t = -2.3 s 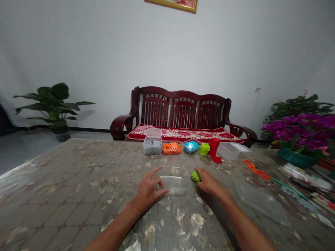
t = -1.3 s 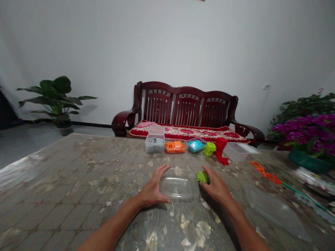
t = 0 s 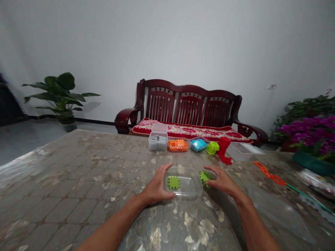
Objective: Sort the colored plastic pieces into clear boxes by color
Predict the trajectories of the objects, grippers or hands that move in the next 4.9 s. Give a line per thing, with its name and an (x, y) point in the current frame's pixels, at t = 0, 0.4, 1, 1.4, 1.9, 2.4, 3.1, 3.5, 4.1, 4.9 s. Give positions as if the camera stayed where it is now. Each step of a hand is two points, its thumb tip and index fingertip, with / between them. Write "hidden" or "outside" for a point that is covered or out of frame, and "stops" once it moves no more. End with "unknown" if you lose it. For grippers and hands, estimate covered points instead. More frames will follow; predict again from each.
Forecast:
green square frame piece: (205, 178) (205, 176) (188, 184) (185, 185) (185, 185) (185, 185) (185, 185) (185, 185) hidden hidden
green solid gear: hidden hidden hidden (204, 178) (201, 169) (171, 182) stops
green toothed ring piece: hidden hidden hidden hidden hidden hidden (206, 176) (189, 177) (185, 185) (185, 185)
green toothed tile: hidden hidden hidden hidden hidden hidden hidden hidden (207, 180) (185, 175)
right hand: (207, 180)/(203, 167) (207, 181)/(203, 168) (195, 184)/(187, 169) (208, 183)/(203, 169) (202, 177)/(200, 160) (194, 174)/(189, 166) (209, 182)/(205, 168) (195, 186)/(188, 167) (209, 187)/(205, 172) (192, 183)/(183, 166)

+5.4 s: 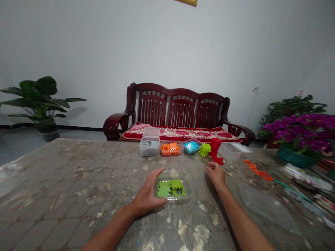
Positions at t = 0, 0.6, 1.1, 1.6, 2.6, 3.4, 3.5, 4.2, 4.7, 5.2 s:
clear plastic box: (173, 187) (172, 188) (172, 188) (172, 188) (173, 187) (166, 187) stops
stack of lime green gears: (205, 149) (205, 149) (205, 149) (205, 149) (202, 166) (194, 181) stops
lime green frame piece: hidden hidden hidden hidden hidden hidden hidden (194, 174) (183, 181) (175, 189)
left hand: (163, 199)/(164, 170) (161, 200)/(163, 172) (162, 200)/(164, 172) (162, 200)/(164, 172) (162, 197)/(164, 170) (157, 199)/(157, 171) stops
right hand: (208, 167)/(207, 163) (202, 155)/(207, 155) (202, 154)/(208, 154) (203, 155)/(208, 154) (202, 174)/(206, 171) (198, 189)/(203, 184) (203, 186)/(206, 181) (193, 181)/(194, 166) (184, 190)/(179, 173) (185, 197)/(173, 184)

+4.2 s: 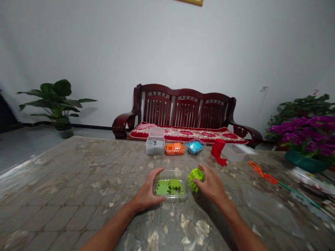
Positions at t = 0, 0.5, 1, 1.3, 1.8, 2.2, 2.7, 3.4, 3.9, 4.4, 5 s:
lime green frame piece: (197, 174) (186, 179) (178, 186) (176, 185) (176, 185) (176, 185) (176, 185) (176, 185) (176, 185) (176, 185) hidden
lime green window tile: hidden hidden hidden hidden hidden (195, 175) (194, 175) (167, 182) (160, 185) stops
lime green toothed piece: hidden hidden hidden hidden hidden hidden hidden hidden hidden (195, 175) (177, 180)
right hand: (196, 180)/(197, 165) (187, 188)/(182, 172) (188, 194)/(176, 182) (200, 174)/(192, 167) (198, 181)/(198, 167) (196, 179)/(196, 166) (196, 179)/(196, 166) (173, 189)/(168, 173) (186, 173)/(184, 166) (195, 178)/(196, 166) (180, 187)/(177, 171)

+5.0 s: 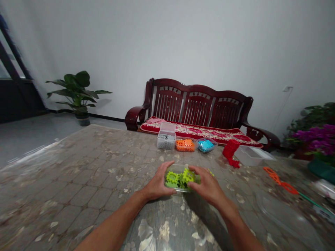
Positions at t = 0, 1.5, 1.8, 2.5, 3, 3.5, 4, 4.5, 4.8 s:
lime green solid gear: hidden (206, 174) (200, 168) (182, 176) (184, 176) (184, 176) hidden hidden hidden
lime green window tile: hidden hidden hidden hidden hidden (207, 172) (183, 180) stops
right hand: (191, 183)/(188, 167) (210, 177)/(209, 165) (201, 172)/(201, 159) (187, 181)/(182, 180) (207, 175)/(206, 167) (208, 175)/(209, 165) (189, 184)/(183, 177) (204, 172)/(198, 166) (208, 180)/(207, 167)

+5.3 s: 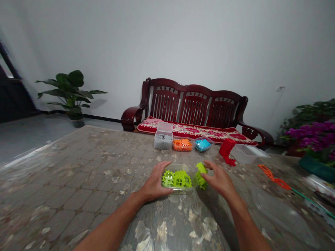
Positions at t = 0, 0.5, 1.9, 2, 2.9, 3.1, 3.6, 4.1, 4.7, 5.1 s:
lime green window tile: (201, 168) (181, 179) stops
lime green ring gear: hidden hidden (204, 171) (202, 167) (168, 173) stops
lime green solid tile: hidden hidden hidden hidden hidden (201, 176) (202, 175) (180, 173) (172, 179) (169, 180)
right hand: (202, 174)/(202, 162) (193, 182)/(186, 174) (207, 175)/(205, 166) (203, 174)/(201, 162) (204, 173)/(202, 164) (204, 180)/(203, 168) (205, 180)/(204, 167) (185, 181)/(179, 165) (178, 180)/(170, 172) (206, 174)/(203, 165)

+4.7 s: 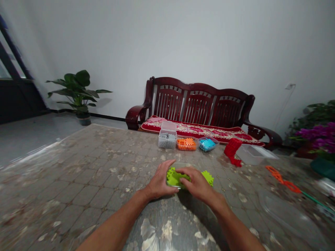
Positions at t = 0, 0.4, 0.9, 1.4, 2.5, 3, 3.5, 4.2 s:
stack of lime green gears: (208, 178) (208, 178) (207, 178) (218, 175) stops
right hand: (183, 179)/(175, 172) (211, 174)/(209, 165) (205, 182)/(207, 168) (215, 180)/(217, 168) (217, 178)/(219, 171) (186, 176)/(181, 171) (180, 179)/(176, 177) (224, 172)/(222, 170)

